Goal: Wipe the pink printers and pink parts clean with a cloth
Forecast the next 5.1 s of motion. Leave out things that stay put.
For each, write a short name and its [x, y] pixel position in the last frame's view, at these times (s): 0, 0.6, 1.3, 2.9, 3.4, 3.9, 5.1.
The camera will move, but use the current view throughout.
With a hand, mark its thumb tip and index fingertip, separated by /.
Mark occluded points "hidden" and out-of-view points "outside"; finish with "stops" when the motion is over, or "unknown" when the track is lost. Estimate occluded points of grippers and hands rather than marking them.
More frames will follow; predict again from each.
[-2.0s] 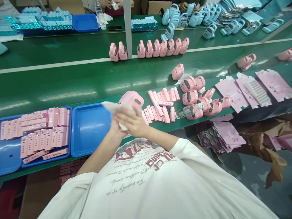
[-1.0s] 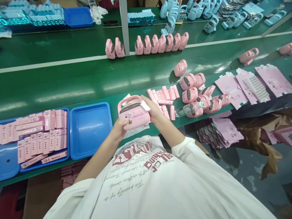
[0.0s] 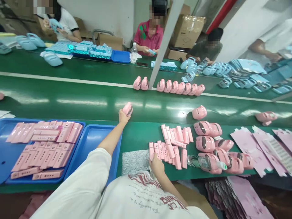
white cloth: [149, 156] [146, 146] [151, 159] hidden hidden [124, 170] [95, 147]
pink printer with handle: [127, 110] [157, 111] stops
pink stick-shaped part: [150, 138] [147, 120] stops
empty blue tray: [98, 149] [101, 155] [111, 173] hidden hidden [41, 209] [54, 201]
blue tray full of pink parts: [46, 151] [46, 151] [46, 151] [46, 151] [46, 151] [46, 151] [60, 153]
left hand: [131, 116]/[125, 109] [96, 181]/[92, 183] [110, 203]/[109, 202] unknown

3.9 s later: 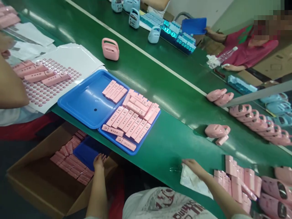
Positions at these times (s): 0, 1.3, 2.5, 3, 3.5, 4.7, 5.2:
white cloth: [194, 180] [152, 131] [177, 152] [196, 164] [211, 198] outside outside
empty blue tray: [88, 152] [94, 150] stops
blue tray full of pink parts: [130, 120] [135, 123] [168, 147] [177, 149] stops
bunch of pink stick-shaped parts: hidden hidden hidden hidden [186, 133] outside outside
left hand: [101, 152]/[102, 151] [112, 134]/[110, 133] [144, 158]/[141, 157] unknown
right hand: [181, 158]/[182, 166] [150, 123]/[150, 122] [177, 145]/[175, 143] [195, 156]/[191, 154] [212, 192]/[205, 182] outside outside

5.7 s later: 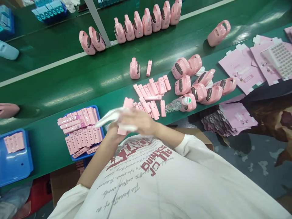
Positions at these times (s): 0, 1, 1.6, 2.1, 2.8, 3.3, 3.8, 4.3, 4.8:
white cloth: [116, 117] [118, 115] [140, 119] [149, 92] [153, 94] [141, 101] [102, 120] [128, 100] [121, 105]
bunch of pink stick-shaped parts: [125, 116] hidden [137, 115] hidden hidden hidden hidden hidden hidden
bunch of pink stick-shaped parts: hidden hidden hidden hidden [75, 132] [86, 133] [109, 131] [106, 127] [111, 128]
right hand: [133, 124]/[121, 120] [129, 130]/[118, 123] [133, 118]/[130, 117] [146, 95]/[152, 92] [150, 95]/[153, 96] [139, 94]/[139, 97] [112, 138]/[101, 131] [137, 88]/[122, 86] [122, 108]/[115, 104]

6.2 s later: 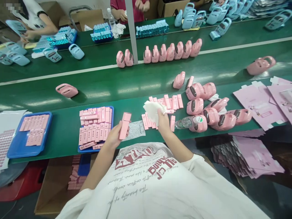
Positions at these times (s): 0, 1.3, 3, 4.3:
white cloth: [154, 111] [166, 104] [112, 117] [124, 120]
bunch of pink stick-shaped parts: [125, 126] [163, 109] hidden hidden
left hand: [123, 120]/[130, 123] [123, 132]/[123, 130] [121, 126]/[114, 124] [112, 120]/[131, 123]
right hand: [158, 107]/[153, 105] [160, 107]/[164, 106] [121, 132]/[111, 123] [126, 137]/[117, 132]

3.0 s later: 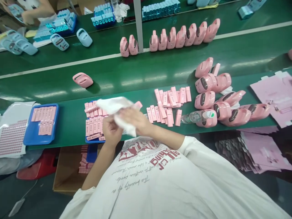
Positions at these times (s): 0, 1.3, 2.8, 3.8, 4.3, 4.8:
white cloth: [117, 110] [129, 113] [130, 122] [163, 112] [173, 109] [168, 108]
bunch of pink stick-shaped parts: [134, 108] [135, 104] [134, 121] hidden hidden hidden
pink printer with handle: [83, 80] [83, 80] [83, 80] [83, 80] [95, 72] [102, 64]
left hand: [126, 120]/[119, 117] [117, 113]/[137, 117] [135, 116]/[137, 124] [143, 106]/[142, 102] [98, 80]/[95, 76] [114, 84]/[117, 81]
right hand: [126, 125]/[116, 116] [132, 131]/[122, 126] [133, 135]/[125, 129] unknown

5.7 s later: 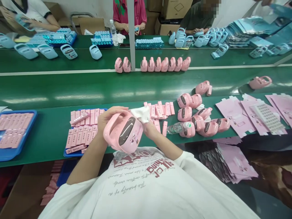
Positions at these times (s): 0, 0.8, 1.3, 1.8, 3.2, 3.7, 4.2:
white cloth: [141, 114] [147, 118] [148, 120] [150, 110] hidden [150, 115] [129, 122]
pink printer with handle: [124, 132] [128, 126] [126, 133] [123, 132] [129, 122] [134, 123] [130, 125]
left hand: [125, 117]/[124, 113] [130, 136]/[116, 115] [134, 141]/[111, 115] [125, 135]/[108, 116] [118, 120]/[130, 120] [132, 127]/[130, 121] [131, 134]/[122, 119]
right hand: [141, 123]/[130, 122] [158, 116]/[138, 110] [139, 119]/[130, 117] [152, 110]/[144, 106] unknown

